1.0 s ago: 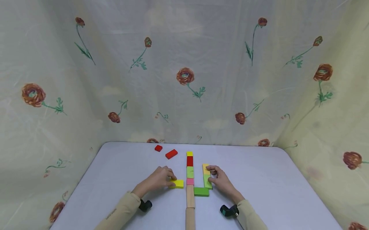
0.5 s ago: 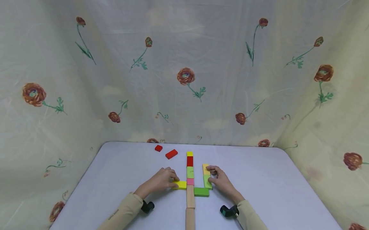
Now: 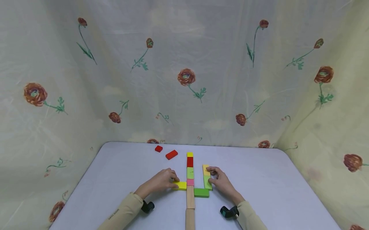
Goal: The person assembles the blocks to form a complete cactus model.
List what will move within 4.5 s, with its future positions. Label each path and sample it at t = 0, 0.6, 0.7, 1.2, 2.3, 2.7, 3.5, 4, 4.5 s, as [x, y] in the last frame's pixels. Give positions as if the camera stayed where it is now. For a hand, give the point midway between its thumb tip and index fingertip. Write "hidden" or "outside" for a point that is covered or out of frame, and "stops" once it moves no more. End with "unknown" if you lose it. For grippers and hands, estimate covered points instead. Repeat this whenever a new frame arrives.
red rectangular block: [172, 155] [172, 155] [172, 155] [172, 155] [171, 155] [170, 157] [170, 162] [172, 169] [173, 174]
left hand: [183, 181] [183, 181] [183, 181] [183, 171] [178, 154] [176, 156] [176, 159] [177, 166] [178, 171]

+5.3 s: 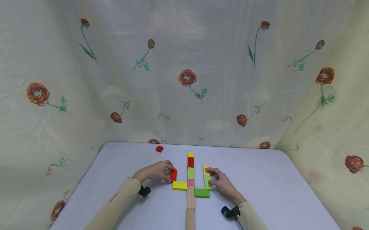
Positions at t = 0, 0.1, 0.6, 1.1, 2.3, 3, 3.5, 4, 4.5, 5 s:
small red square block: [160, 149] [160, 149] [160, 149] [160, 149] [159, 150] [160, 152] [169, 156] [175, 161] [175, 165] hidden
left hand: [179, 173] [179, 173] [175, 160] [164, 145] [165, 147] [165, 148] [173, 153] [179, 157] [180, 161] unknown

